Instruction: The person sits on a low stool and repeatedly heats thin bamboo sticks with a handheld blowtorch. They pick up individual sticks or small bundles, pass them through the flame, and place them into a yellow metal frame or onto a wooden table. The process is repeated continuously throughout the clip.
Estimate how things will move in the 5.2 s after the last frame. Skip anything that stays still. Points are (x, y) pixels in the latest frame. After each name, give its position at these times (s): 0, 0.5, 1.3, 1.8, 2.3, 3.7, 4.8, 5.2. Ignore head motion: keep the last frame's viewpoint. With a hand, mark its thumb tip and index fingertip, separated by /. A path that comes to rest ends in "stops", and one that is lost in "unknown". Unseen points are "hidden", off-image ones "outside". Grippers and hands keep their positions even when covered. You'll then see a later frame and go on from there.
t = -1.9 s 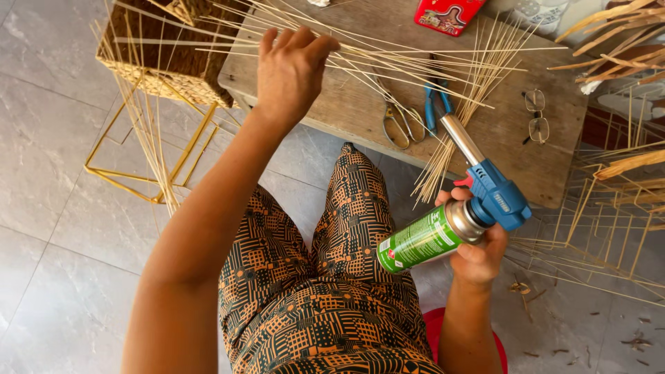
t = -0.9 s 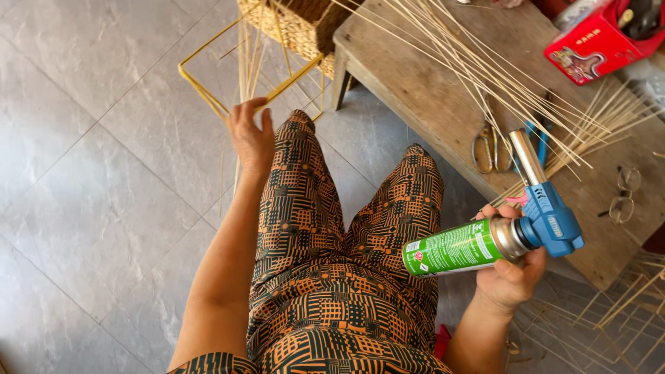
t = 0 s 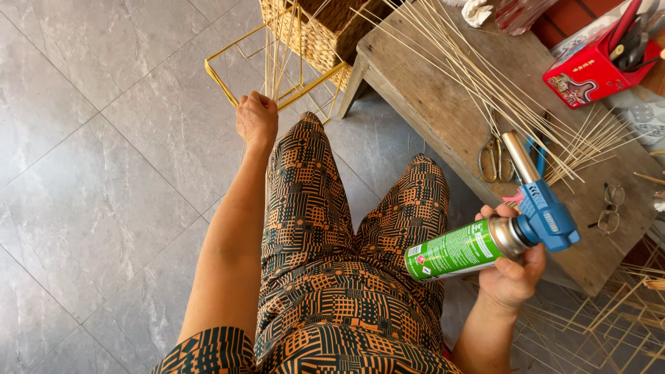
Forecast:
blue blowtorch with green gas canister: (502, 236) (499, 236) (500, 240) (487, 239) (449, 241) (529, 211) (500, 220) (508, 215)
small bunch of thin bamboo sticks: (269, 91) (275, 92) (313, 99) (409, 114) (418, 117) (438, 123) (432, 121) (431, 108)
left hand: (273, 97)/(266, 100) (268, 86)/(263, 87) (289, 136)/(294, 128) (336, 165)/(341, 157) (347, 172)/(352, 169) (339, 183)/(346, 178) (342, 180)/(348, 175) (347, 173)/(355, 168)
right hand: (502, 259)/(515, 211) (499, 258)/(514, 205) (494, 260)/(518, 213) (484, 262)/(505, 210) (451, 266)/(450, 215) (524, 235)/(546, 180) (497, 243)/(509, 190) (505, 238)/(523, 183)

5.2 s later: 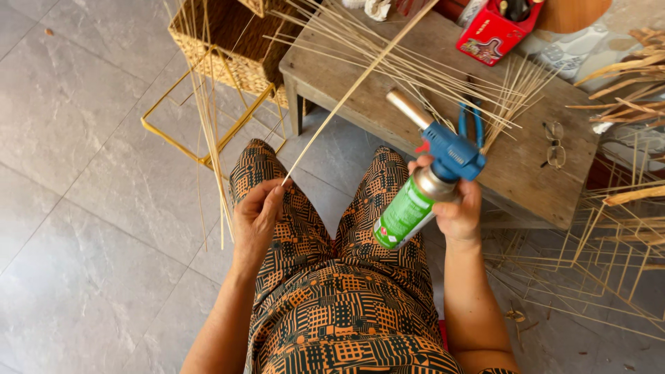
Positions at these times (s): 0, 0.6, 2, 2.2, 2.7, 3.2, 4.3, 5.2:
blue blowtorch with green gas canister: (430, 183) (407, 193) (394, 192) (390, 205) (397, 193) (399, 187) (363, 179) (378, 170)
small bunch of thin bamboo sticks: (337, 108) (329, 106) (310, 115) (312, 111) (309, 120) (291, 110) (263, 159) (341, 175)
left hand: (280, 189)/(288, 183) (287, 176)/(298, 170) (292, 166)/(305, 170) (292, 166)/(305, 172) (297, 163)/(310, 157) (295, 124)/(300, 114) (318, 153)/(321, 145) (314, 207)/(316, 189)
right hand: (434, 205)/(434, 150) (412, 215)/(406, 162) (401, 214)/(391, 163) (397, 223)/(383, 173) (402, 215)/(394, 160) (405, 208)/(396, 159) (371, 195)/(360, 152) (386, 190)/(377, 144)

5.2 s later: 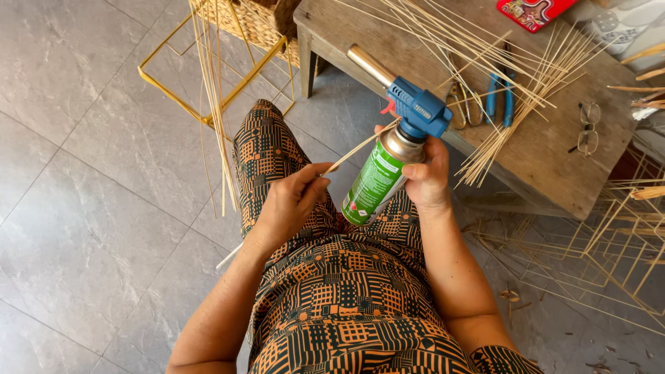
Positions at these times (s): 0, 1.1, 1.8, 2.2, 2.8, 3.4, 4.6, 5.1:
blue blowtorch with green gas canister: (400, 146) (441, 132) (447, 132) (424, 148) (430, 142) (435, 137) (414, 161) (424, 159)
small bunch of thin bamboo sticks: (359, 149) (315, 107) (313, 107) (317, 105) (310, 109) (307, 118) (302, 124) (300, 116)
left hand: (327, 182)/(330, 163) (276, 160)/(282, 149) (276, 161)/(281, 150) (278, 161)/(283, 148) (279, 160)/(284, 146) (280, 163)/(284, 148) (281, 161)/(284, 146) (278, 157)/(283, 143)
right hand: (407, 170)/(402, 116) (443, 155)/(447, 99) (447, 155)/(452, 99) (426, 170)/(426, 115) (432, 165)/(433, 111) (435, 158)/(438, 106) (419, 184)/(415, 129) (425, 181)/(422, 129)

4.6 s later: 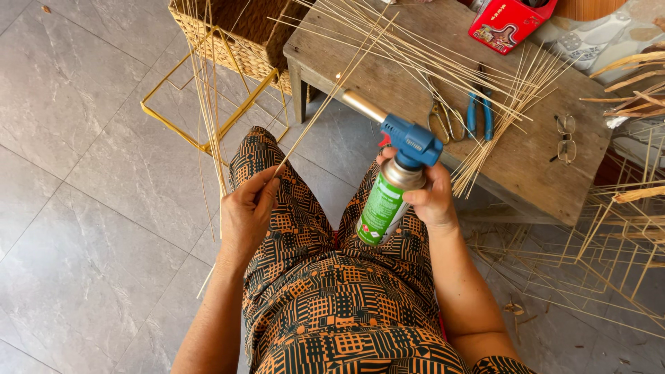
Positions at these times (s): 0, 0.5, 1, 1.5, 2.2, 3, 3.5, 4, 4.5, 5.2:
blue blowtorch with green gas canister: (401, 175) (410, 172) (424, 167) (432, 172) (458, 186) (467, 188) (436, 176) (425, 178) (417, 179) (416, 180)
small bunch of thin bamboo sticks: (295, 145) (293, 138) (280, 135) (290, 150) (341, 66) hidden hidden hidden hidden hidden
left hand: (277, 181)/(279, 166) (274, 176)/(278, 164) (275, 159)/(281, 148) (286, 158)/(288, 152) (331, 72)/(341, 63) (364, 82)/(370, 58) (213, 147)/(207, 140) (220, 144)/(205, 149) (200, 141)/(197, 147) (217, 124)/(208, 127)
right hand: (407, 195)/(400, 145) (412, 192)/(406, 145) (427, 186)/(425, 139) (437, 191)/(434, 145) (461, 204)/(463, 161) (469, 205)/(472, 162) (441, 192)/(437, 152) (429, 194)/(425, 153) (421, 196)/(418, 155) (420, 197)/(418, 153)

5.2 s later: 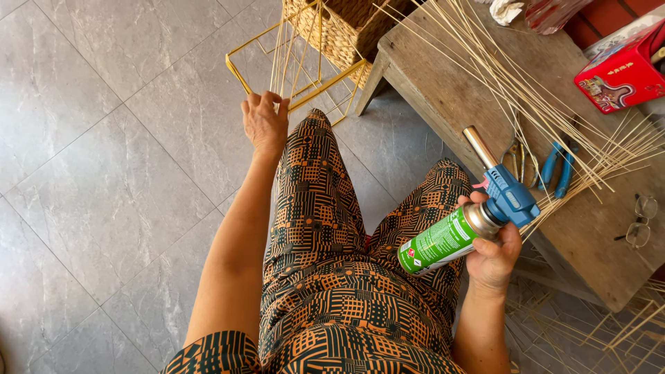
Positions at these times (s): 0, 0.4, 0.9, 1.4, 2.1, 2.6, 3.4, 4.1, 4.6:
blue blowtorch with green gas canister: (478, 220) (480, 220) (475, 217) (475, 217) (475, 218) (476, 223) (506, 203) (533, 194) (476, 223)
small bunch of thin bamboo sticks: hidden hidden (279, 94) (294, 90) (317, 96) (359, 124) (383, 146) (382, 149) (381, 152)
left hand: (288, 97)/(279, 98) (295, 92)/(289, 95) (285, 80)/(286, 86) (293, 92)/(295, 95) (303, 114)/(310, 113) (317, 160)/(321, 156) (326, 179)/(329, 174) stops
right hand: (478, 239)/(488, 192) (480, 240)/(492, 192) (475, 236)/(486, 185) (476, 236)/(486, 185) (476, 238)/(487, 189) (473, 244)/(488, 192) (501, 226)/(518, 172) (529, 215)/(550, 162) (476, 247)/(479, 193)

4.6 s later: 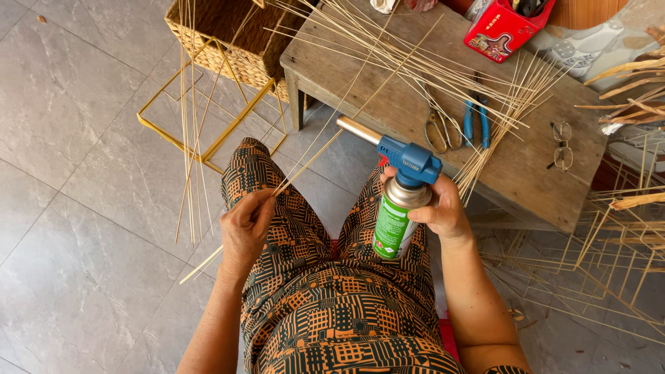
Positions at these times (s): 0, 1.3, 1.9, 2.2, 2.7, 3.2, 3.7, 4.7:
blue blowtorch with green gas canister: (406, 193) (442, 133) (394, 199) (402, 185) (385, 202) (399, 199) (449, 137) (415, 166)
small bunch of thin bamboo sticks: (309, 158) (311, 161) (306, 134) (309, 134) (318, 131) (313, 133) (312, 141) (215, 111)
left hand: (271, 199)/(270, 192) (270, 204)/(271, 196) (272, 178)/(272, 173) (281, 172)/(280, 167) (287, 170)/(287, 163) (284, 171)/(284, 164) (278, 182)/(278, 175) (233, 137)/(240, 127)
right hand: (413, 215)/(400, 167) (445, 152)/(444, 98) (402, 218)/(385, 173) (407, 204)/(395, 156) (398, 221)/(377, 176) (406, 215)/(394, 170) (452, 156)/(455, 107) (421, 186)/(418, 133)

